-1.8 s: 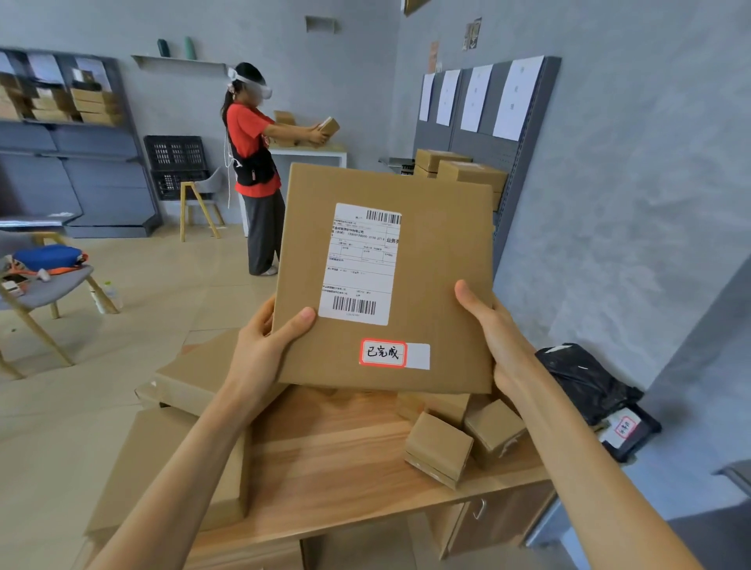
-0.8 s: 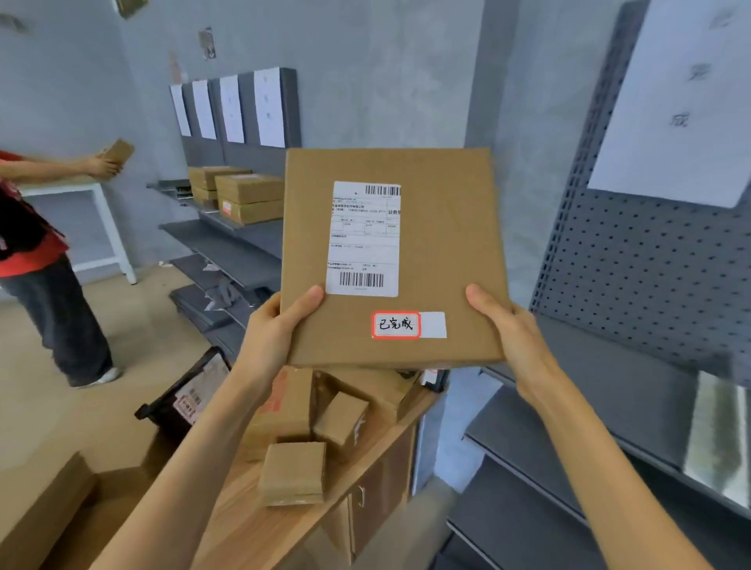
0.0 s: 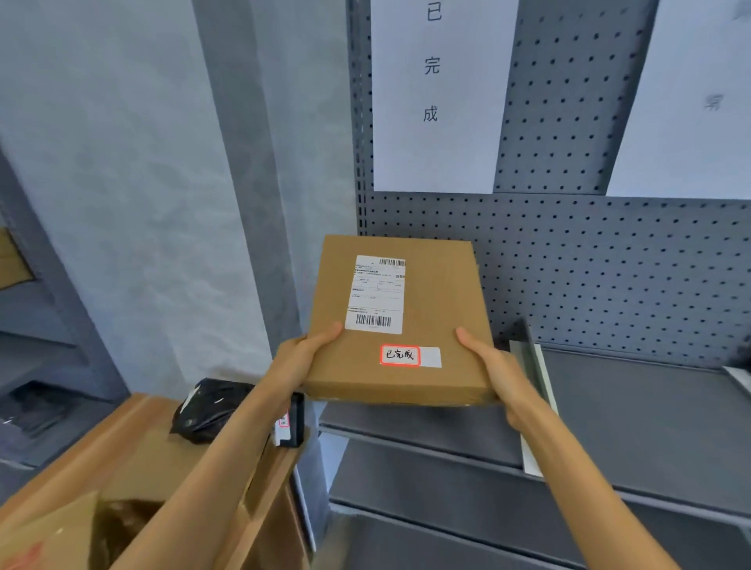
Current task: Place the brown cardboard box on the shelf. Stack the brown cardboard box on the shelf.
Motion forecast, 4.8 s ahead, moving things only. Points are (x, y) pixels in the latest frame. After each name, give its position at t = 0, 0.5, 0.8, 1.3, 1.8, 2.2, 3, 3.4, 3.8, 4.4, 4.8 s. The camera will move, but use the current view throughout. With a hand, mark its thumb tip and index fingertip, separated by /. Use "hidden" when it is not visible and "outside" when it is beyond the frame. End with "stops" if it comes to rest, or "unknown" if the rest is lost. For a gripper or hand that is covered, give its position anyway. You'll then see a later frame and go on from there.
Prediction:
brown cardboard box with red and white sticker: (399, 317) (400, 336) (398, 336) (407, 347) (405, 354) (405, 356) (410, 366) (410, 366) hidden hidden hidden
left hand: (339, 322)/(336, 337) (354, 331)/(351, 344) (354, 329)/(351, 341) (366, 332)/(359, 344) (365, 336)/(357, 349) (346, 326)/(342, 340) (80, 478)/(71, 444) outside outside unknown
right hand: (457, 329)/(453, 343) (445, 340)/(455, 361) (445, 341)/(460, 365) (455, 347)/(465, 369) (451, 350)/(465, 371) (451, 337)/(468, 340) (269, 387)/(255, 343) (92, 529)/(76, 467) outside outside outside

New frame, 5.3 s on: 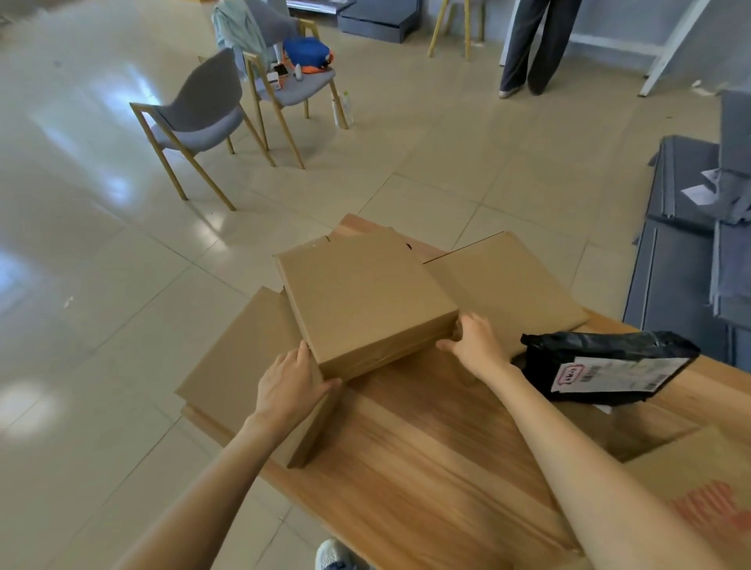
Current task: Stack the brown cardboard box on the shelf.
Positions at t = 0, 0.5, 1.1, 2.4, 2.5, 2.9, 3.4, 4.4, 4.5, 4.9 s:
scuffed brown cardboard box with shipping label: (366, 300) (366, 295) (339, 233) (328, 161) (332, 139) (363, 93) hidden hidden hidden hidden
left hand: (341, 373)/(310, 338) (301, 331)/(285, 295) (233, 250)/(211, 188) (193, 230)/(228, 205) (187, 214)/(225, 192) (190, 170)/(237, 152) (312, 315)/(433, 300) unknown
right hand: (436, 340)/(453, 320) (437, 301)/(449, 288) (433, 223)/(456, 196) (464, 197)/(491, 148) (456, 209)/(472, 152) (461, 227)/(515, 177) unknown

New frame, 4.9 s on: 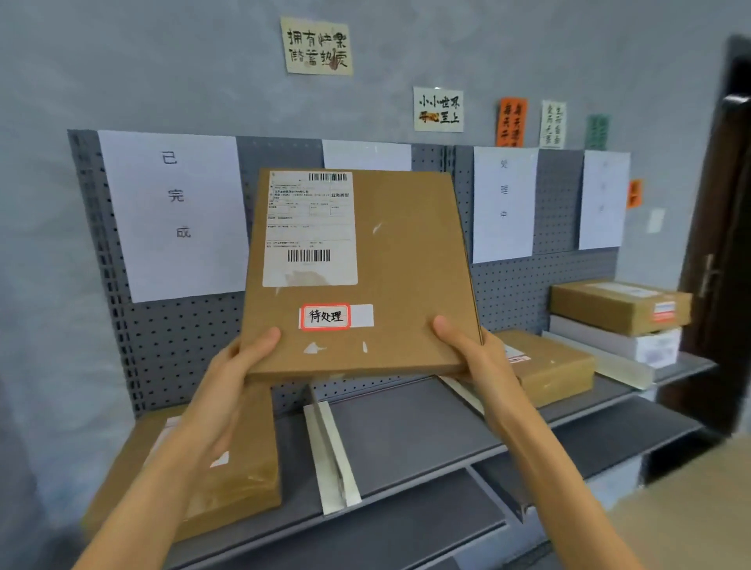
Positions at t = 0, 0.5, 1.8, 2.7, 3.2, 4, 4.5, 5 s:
scuffed brown cardboard box with shipping label: (363, 274) (487, 259) outside outside outside (662, 258) (648, 270) (649, 272)
left hand: (278, 331)/(286, 323) (405, 304)/(418, 301) outside/(749, 336) outside (730, 257)/(714, 265) (661, 256)/(634, 269) (631, 264)/(622, 274) (630, 262)/(618, 277)
right hand: (433, 321)/(435, 312) (560, 311)/(567, 303) outside outside outside (683, 249)/(673, 259) (662, 258)/(656, 266) (661, 258)/(658, 266)

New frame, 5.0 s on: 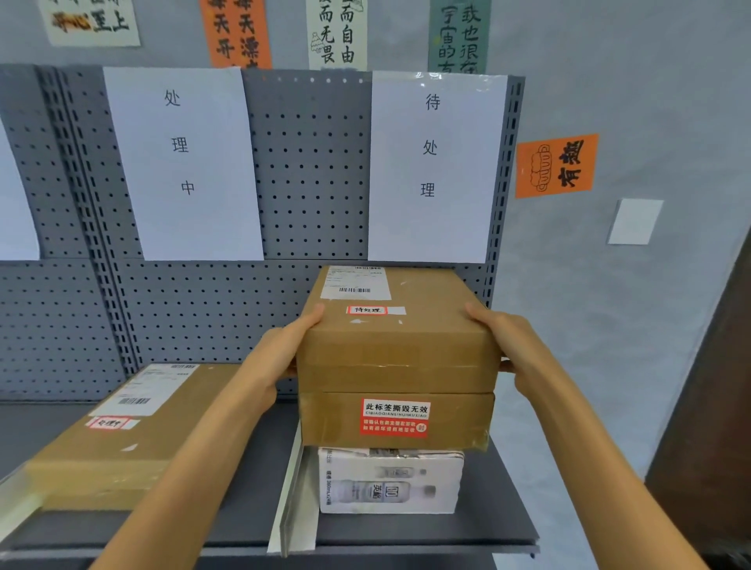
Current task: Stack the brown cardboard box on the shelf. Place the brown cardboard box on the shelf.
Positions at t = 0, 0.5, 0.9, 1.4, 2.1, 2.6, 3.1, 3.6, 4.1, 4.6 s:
left hand: (322, 303)/(322, 325) (278, 312)/(249, 270) outside unknown
right hand: (462, 302)/(470, 318) (405, 297)/(440, 251) (153, 385)/(180, 306) outside unknown

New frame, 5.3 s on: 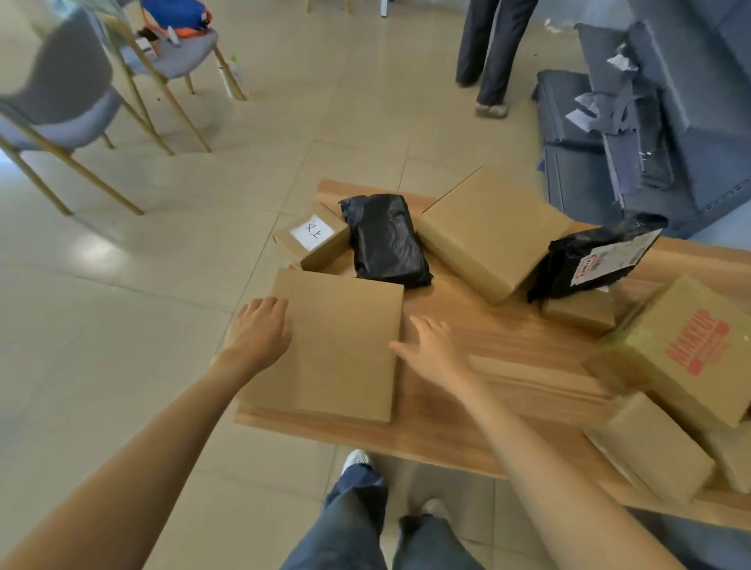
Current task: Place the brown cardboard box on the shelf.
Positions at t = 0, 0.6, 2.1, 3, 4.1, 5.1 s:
brown cardboard box with small red-bordered sticker: (330, 344) (331, 346) (430, 96) (451, 179) (484, 70) outside
left hand: (290, 326)/(284, 302) (282, 348)/(269, 351) (351, 85)/(328, 77) (427, 140)/(410, 31) outside outside
right hand: (390, 340)/(412, 311) (370, 355)/(379, 357) (630, 83)/(571, 81) (518, 91)/(523, 26) (637, 55)/(646, 27) (595, 30)/outside

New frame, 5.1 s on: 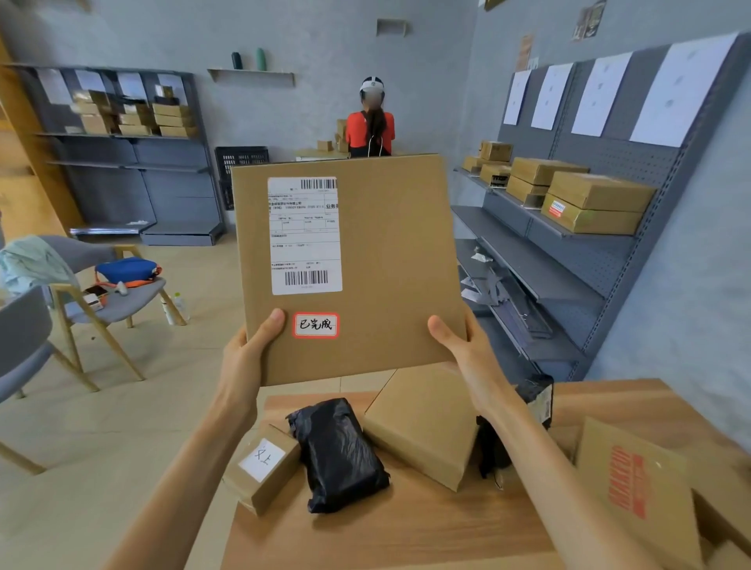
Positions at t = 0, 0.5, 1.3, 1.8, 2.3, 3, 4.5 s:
brown cardboard box with small red-bordered sticker: (349, 269) (426, 265) outside hidden hidden hidden hidden
left hand: (282, 313)/(287, 309) (348, 302)/(361, 302) outside unknown
right hand: (427, 321)/(432, 295) (503, 316)/(507, 301) outside unknown

